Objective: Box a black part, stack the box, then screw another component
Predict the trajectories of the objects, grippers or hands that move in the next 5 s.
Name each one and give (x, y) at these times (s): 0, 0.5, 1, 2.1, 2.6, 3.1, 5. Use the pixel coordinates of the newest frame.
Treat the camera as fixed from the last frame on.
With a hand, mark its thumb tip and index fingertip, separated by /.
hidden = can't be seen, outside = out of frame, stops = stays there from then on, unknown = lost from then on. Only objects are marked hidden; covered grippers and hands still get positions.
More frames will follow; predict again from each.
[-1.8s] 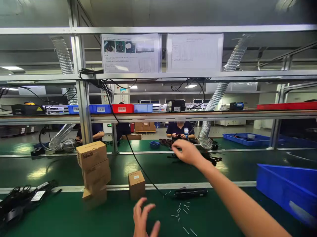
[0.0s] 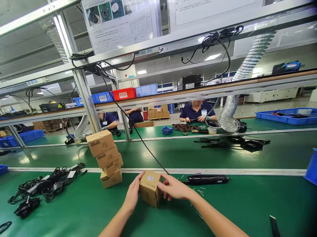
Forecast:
small brown cardboard box: (151, 188) (146, 188) (147, 190) (145, 185) (148, 196) (149, 195) hidden
left hand: (139, 177)/(144, 171) (142, 175)/(147, 181) (146, 183)/(148, 176) (153, 196)/(148, 185) (152, 195)/(149, 182) (152, 192)/(151, 182) unknown

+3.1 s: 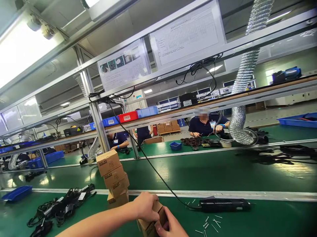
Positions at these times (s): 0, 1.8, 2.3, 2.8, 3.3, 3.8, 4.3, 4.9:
small brown cardboard box: (153, 221) hidden hidden (156, 203) (157, 212) (163, 229) (161, 221) (155, 214)
black pump part with coiled cable: hidden hidden hidden hidden hidden (162, 223) (157, 217) (160, 216)

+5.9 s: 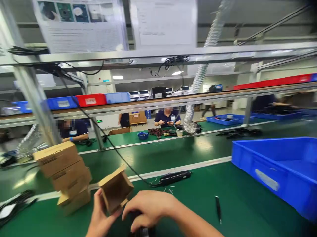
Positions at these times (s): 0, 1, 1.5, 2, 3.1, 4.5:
small brown cardboard box: hidden (123, 201) (122, 207) (119, 208) (117, 204) (119, 207)
black pump part with coiled cable: (141, 225) (144, 235) outside outside hidden hidden
right hand: (129, 236)/(124, 226) (133, 187)/(133, 184) (125, 219)/(126, 184) (128, 208)/(121, 193) (123, 213)/(116, 212) (123, 209)/(123, 192)

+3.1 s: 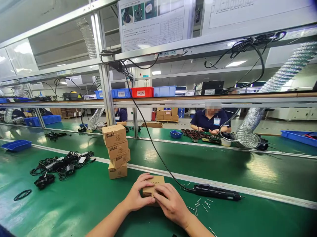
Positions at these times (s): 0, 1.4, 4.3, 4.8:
small brown cardboard box: (154, 189) (154, 192) (143, 205) (143, 205)
left hand: (155, 203)/(155, 186) (152, 198)/(151, 187) (116, 154)/(113, 146) (119, 149)/(109, 141)
right hand: (158, 199)/(152, 195) (158, 196)/(158, 181) unknown

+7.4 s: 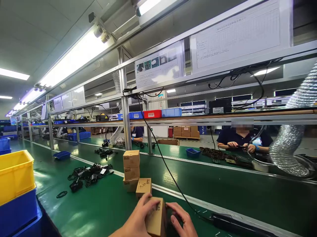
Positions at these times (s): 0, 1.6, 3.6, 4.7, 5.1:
small brown cardboard box: (155, 217) (138, 182) (128, 181) stops
black pump part with coiled cable: hidden (173, 219) hidden (166, 236) outside
black corded electric screwdriver: (240, 227) (240, 227) (225, 214) (170, 179) (169, 185)
left hand: outside/(156, 198) (136, 201)/(124, 180) unknown
right hand: (171, 216)/(165, 206) (165, 217)/(163, 212) outside/(224, 216) (184, 186)/(188, 178) (177, 194)/(183, 187)

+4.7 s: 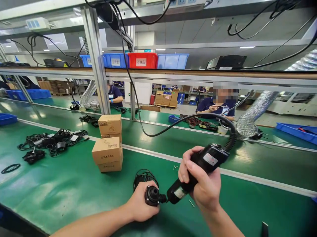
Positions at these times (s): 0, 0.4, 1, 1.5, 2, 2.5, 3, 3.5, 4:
black pump part with coiled cable: (151, 194) (152, 197) (152, 199) (152, 199) (153, 198) (156, 200) (159, 204) stops
black corded electric screwdriver: (198, 171) (191, 179) (183, 182) (187, 184) (201, 190) (208, 170) (202, 184) (194, 185) (196, 189)
left hand: (156, 210)/(156, 199) (155, 214)/(156, 202) (154, 215)/(155, 203) (155, 216)/(157, 203) (154, 213)/(156, 202) (157, 211)/(158, 201) (162, 215)/(159, 208) (159, 216)/(159, 208) (163, 217)/(159, 209)
right hand: (187, 160)/(192, 151) (180, 173)/(187, 163) (169, 180)/(177, 170) (173, 175)/(179, 167) (177, 179)/(184, 173) (190, 157)/(198, 152) (189, 175)/(196, 167) (182, 179)/(189, 172) (181, 180)/(190, 176)

